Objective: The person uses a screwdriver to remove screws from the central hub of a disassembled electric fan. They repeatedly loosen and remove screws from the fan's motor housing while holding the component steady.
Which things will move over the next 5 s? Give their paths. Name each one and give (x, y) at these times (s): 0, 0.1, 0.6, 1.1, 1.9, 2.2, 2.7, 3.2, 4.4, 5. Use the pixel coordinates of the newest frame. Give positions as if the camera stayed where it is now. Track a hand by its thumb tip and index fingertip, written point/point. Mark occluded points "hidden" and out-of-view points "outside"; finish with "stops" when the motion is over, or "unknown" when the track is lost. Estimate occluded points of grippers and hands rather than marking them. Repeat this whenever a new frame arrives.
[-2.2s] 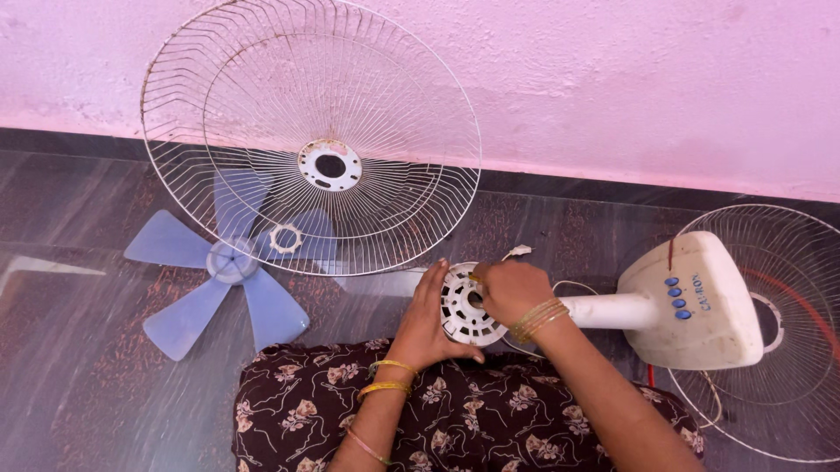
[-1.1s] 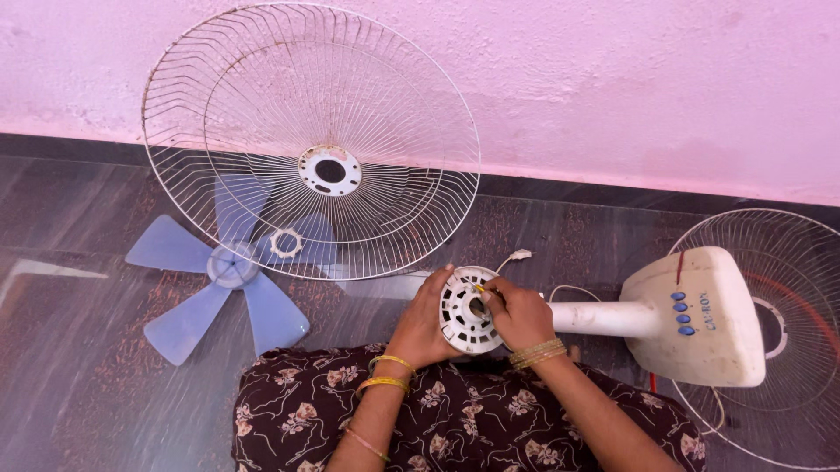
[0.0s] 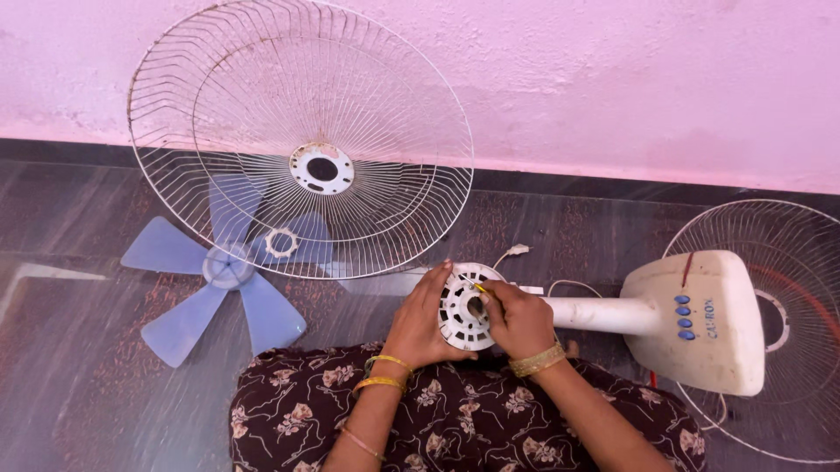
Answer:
yellow-handled screwdriver: (480, 288) (479, 289) (507, 290) (491, 283) (496, 283) (492, 284) (493, 286) (521, 286) (479, 288) (478, 299)
left hand: (474, 358)/(446, 263) (475, 356)/(444, 260) (476, 356)/(443, 262) (479, 360)/(443, 262) (482, 352)/(443, 262) (482, 359)/(443, 261) (482, 352)/(443, 261) (482, 351)/(441, 260) (454, 276)/(461, 259) (455, 271)/(467, 275)
right hand: (484, 296)/(484, 285) (484, 297)/(483, 285) (512, 298)/(508, 288) (501, 304)/(500, 289) (502, 294)/(503, 289) (494, 292)/(495, 283) (498, 295)/(500, 284) (522, 292)/(521, 279) (477, 294)/(483, 287) (483, 305)/(484, 301)

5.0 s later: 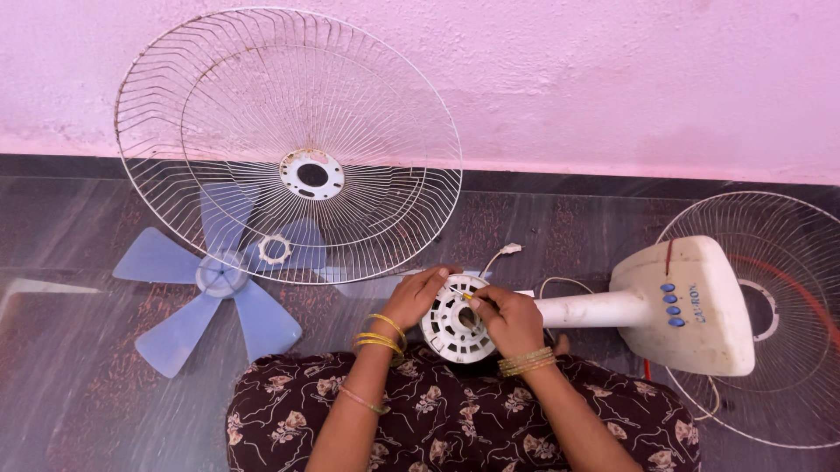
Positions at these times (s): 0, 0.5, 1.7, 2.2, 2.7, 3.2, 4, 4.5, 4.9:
yellow-handled screwdriver: (469, 296) (468, 301) (477, 298) (522, 303) (522, 334) (521, 330) (513, 308) (515, 303) (510, 300)
left hand: (444, 270)/(457, 273) (445, 274)/(461, 273) (464, 371)/(450, 270) (463, 371)/(449, 272) (462, 365)/(446, 267) (467, 358)/(438, 266) (454, 336)/(409, 301) (430, 344)/(417, 319) (429, 346)/(421, 330)
right hand: (473, 302)/(474, 298) (472, 304)/(474, 299) (481, 306)/(482, 297) (515, 316)/(517, 300) (527, 350)/(521, 324) (507, 342)/(510, 313) (499, 319)/(496, 319) (501, 309)/(497, 305) (500, 312)/(494, 308)

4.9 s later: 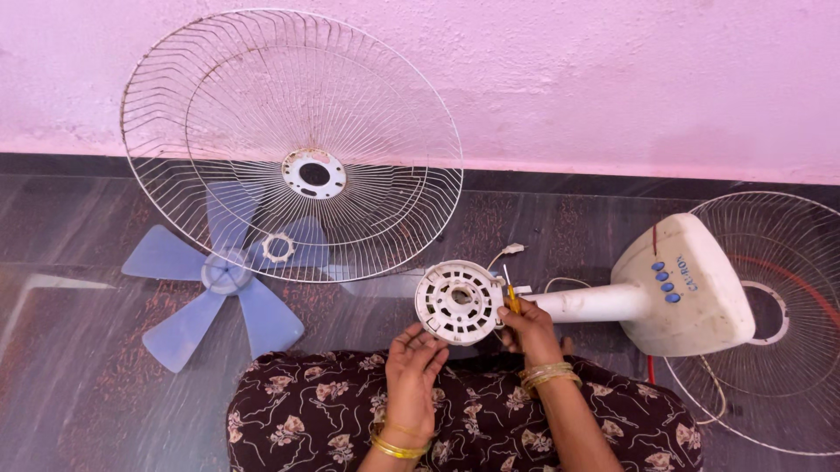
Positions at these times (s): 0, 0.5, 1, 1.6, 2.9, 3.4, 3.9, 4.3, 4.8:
yellow-handled screwdriver: (512, 298) (511, 299) (508, 300) (506, 300) (477, 274) (471, 285) (473, 298) stops
left hand: (429, 343)/(422, 327) (434, 327)/(420, 322) (443, 344)/(420, 321) (424, 344)/(418, 330) (438, 330)/(415, 316) (431, 329)/(415, 324) (436, 282)/(449, 278) (437, 280)/(447, 276) (435, 324)/(417, 313)
right hand: (502, 310)/(496, 306) (502, 313)/(496, 310) (499, 313)/(496, 313) (499, 313)/(494, 309) (495, 290)/(480, 275) (480, 295)/(477, 287) (480, 310)/(478, 296) stops

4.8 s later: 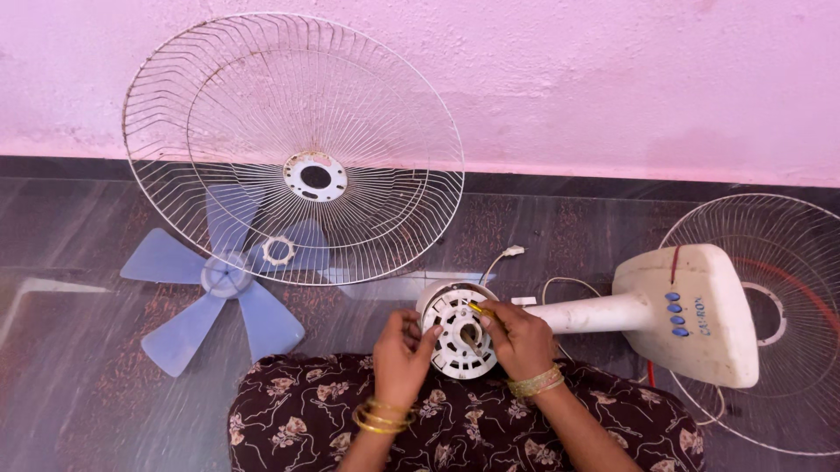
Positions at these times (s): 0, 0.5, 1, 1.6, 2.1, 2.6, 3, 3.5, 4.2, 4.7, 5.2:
yellow-handled screwdriver: (475, 308) (529, 315) (518, 319) (525, 326) (527, 324) (536, 323) (522, 329) (521, 333) (541, 295) (523, 265) (523, 257)
white table fan body with motor housing and base: (612, 313) (611, 311) (614, 311) (612, 311) (611, 307) (607, 306) (609, 306) (612, 305) (614, 301) (613, 297) (610, 295)
left hand: (438, 330)/(420, 319) (433, 333)/(420, 320) (434, 336)/(424, 321) (434, 338)/(423, 318) (427, 342)/(412, 328) (431, 344)/(417, 317) (471, 341)/(465, 306) (474, 352)/(469, 313) (472, 363)/(472, 322) (477, 348)/(467, 308) (475, 341)/(468, 303)
right hand: (484, 317)/(484, 303) (526, 333)/(523, 314) (506, 332)/(508, 316) (509, 333)/(512, 312) (506, 333)/(511, 311) (519, 330)/(518, 318) (508, 340)/(516, 319) (498, 341)/(502, 324) (536, 310)/(537, 294) (534, 282)/(518, 264) (524, 293)/(520, 281)

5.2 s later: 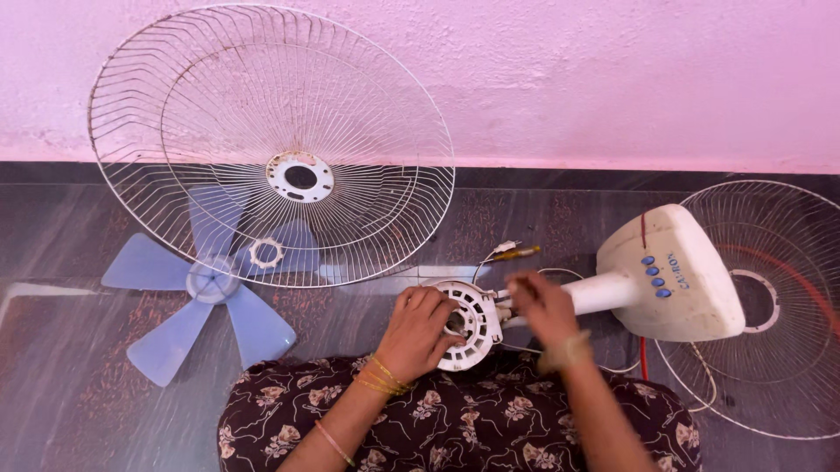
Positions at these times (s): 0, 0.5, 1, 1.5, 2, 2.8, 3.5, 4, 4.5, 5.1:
yellow-handled screwdriver: (514, 254) (514, 254) (514, 254) (514, 254) (514, 254) (514, 254) (507, 249) (518, 261) (480, 346) (458, 349)
left hand: (464, 341)/(456, 303) (464, 339)/(455, 303) (466, 345)/(458, 307) (435, 308)/(452, 287) (443, 310)/(439, 278) (445, 320)/(438, 302) stops
right hand: (513, 290)/(509, 279) (482, 341)/(493, 331) (482, 346)/(493, 319) (491, 353)/(493, 318) (494, 351)/(497, 317) (484, 363)/(500, 321) (524, 246)/(525, 231) (544, 271)/(546, 257) (522, 357)/(511, 332) (502, 360)/(493, 335)

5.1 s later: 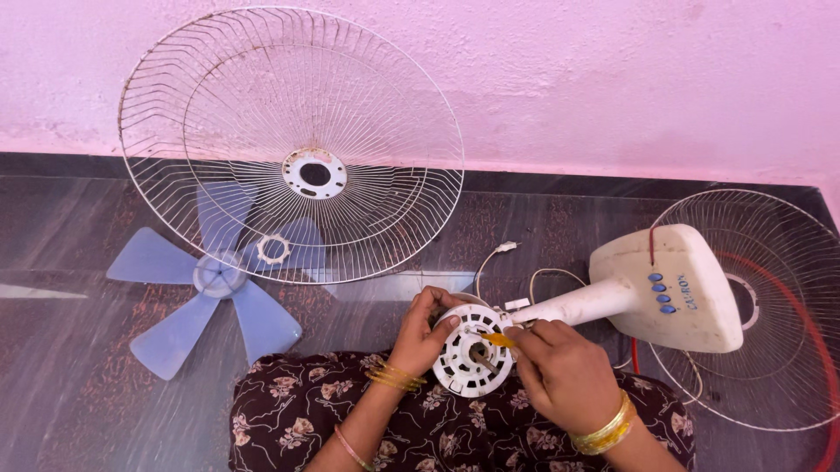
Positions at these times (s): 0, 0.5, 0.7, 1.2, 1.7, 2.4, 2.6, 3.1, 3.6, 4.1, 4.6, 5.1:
right hand: (518, 355)/(509, 331) (502, 359)/(490, 337) (501, 369)/(484, 344) (508, 352)/(509, 332) (490, 374)/(488, 360) (500, 359)/(499, 353) (507, 353)/(487, 339) (502, 349)/(501, 339) (503, 355)/(490, 337) (501, 357)/(494, 347) (507, 341)/(492, 329) (495, 358)/(493, 344)

